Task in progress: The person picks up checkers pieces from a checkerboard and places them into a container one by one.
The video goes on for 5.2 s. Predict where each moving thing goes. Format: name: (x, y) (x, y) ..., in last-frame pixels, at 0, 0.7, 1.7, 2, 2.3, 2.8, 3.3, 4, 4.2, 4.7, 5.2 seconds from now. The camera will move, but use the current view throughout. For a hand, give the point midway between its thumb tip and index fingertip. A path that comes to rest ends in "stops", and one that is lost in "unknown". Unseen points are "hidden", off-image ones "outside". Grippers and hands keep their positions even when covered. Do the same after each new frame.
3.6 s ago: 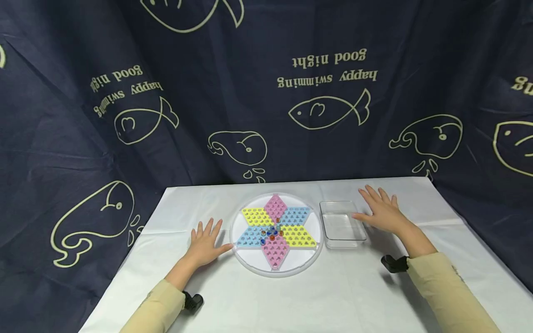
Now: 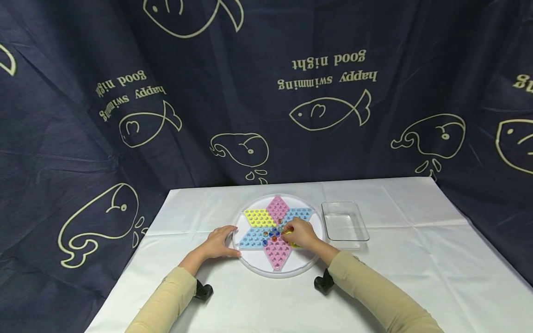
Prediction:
amber glass marble: (283, 232) (283, 230) (308, 200) (327, 197) (340, 199) (344, 207) (343, 213) (343, 224) stops
right hand: (288, 237) (287, 231) (314, 201) (331, 199) (345, 201) (349, 209) (349, 211) (339, 203) (328, 202) (298, 206) (286, 219)

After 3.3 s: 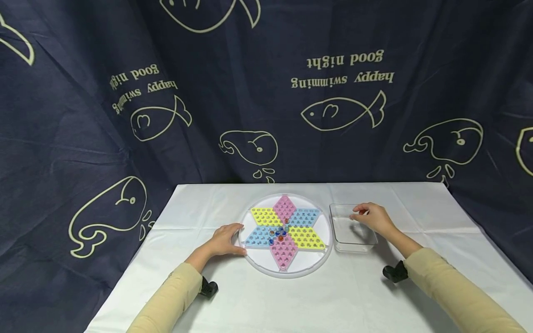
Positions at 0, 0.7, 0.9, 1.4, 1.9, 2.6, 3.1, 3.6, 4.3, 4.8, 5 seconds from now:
amber glass marble: (353, 216) (353, 227) stops
light blue glass marble: (286, 228) (286, 228) (286, 228) (286, 228) (286, 228) (286, 228) (287, 228) (287, 228) (289, 225) (294, 217) (299, 212)
right hand: (358, 214) (349, 205) (337, 204) (307, 207) (293, 219) (290, 228) (290, 230) (290, 231) (293, 228) (298, 219) (303, 214)

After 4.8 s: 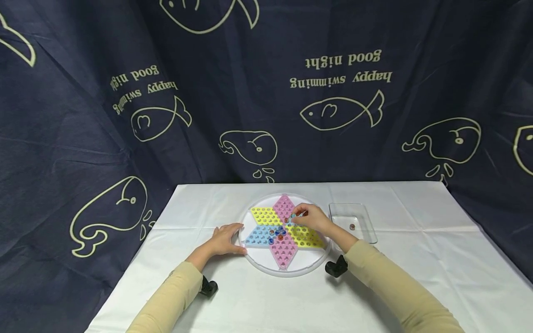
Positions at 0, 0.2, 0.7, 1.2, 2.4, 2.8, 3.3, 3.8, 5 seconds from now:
light blue glass marble: (293, 216) (299, 212) (318, 204) (339, 202) (360, 210) (361, 244) stops
right hand: (297, 218) (302, 214) (322, 207) (343, 205) (363, 212) (363, 211) (357, 208) (337, 202) (302, 206)

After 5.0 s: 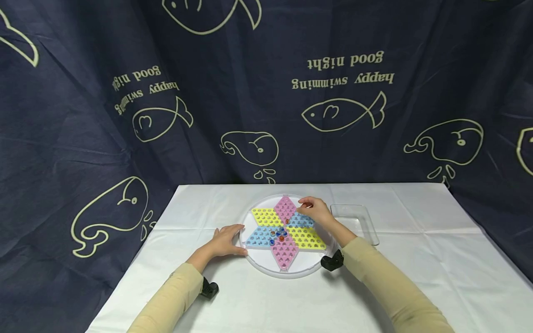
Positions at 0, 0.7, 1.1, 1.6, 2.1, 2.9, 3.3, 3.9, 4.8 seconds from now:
red glass marble: (287, 221) (287, 221) (287, 221) (287, 221) (288, 221) (291, 218) (294, 217) (311, 211) (338, 210)
right hand: (304, 207) (296, 215) (293, 219) (292, 222) (292, 223) (294, 220) (298, 219) (314, 214) (341, 212)

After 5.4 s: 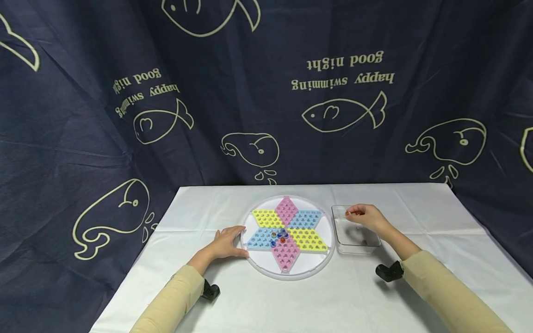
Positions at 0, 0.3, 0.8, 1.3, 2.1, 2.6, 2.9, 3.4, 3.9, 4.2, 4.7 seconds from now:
red glass marble: (348, 213) (348, 214) (363, 249) stops
right hand: (352, 216) (352, 217) (351, 216) (332, 212) (304, 222) (294, 230) (293, 235) (291, 237) (291, 239) (292, 240) (295, 235)

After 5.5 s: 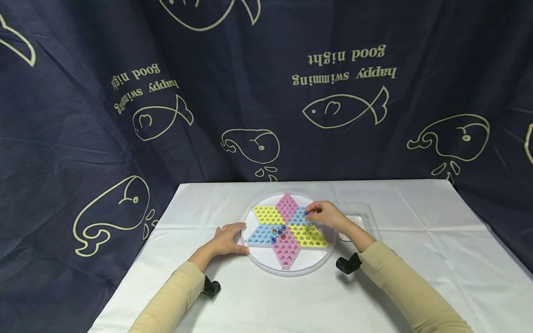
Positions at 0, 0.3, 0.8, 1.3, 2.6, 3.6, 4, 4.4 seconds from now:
dark blue glass marble: (306, 213) (318, 208) (337, 205) (352, 206) (349, 232) hidden hidden hidden
right hand: (310, 216) (322, 211) (342, 207) (356, 210) (355, 208) (320, 207) (305, 215) (295, 225)

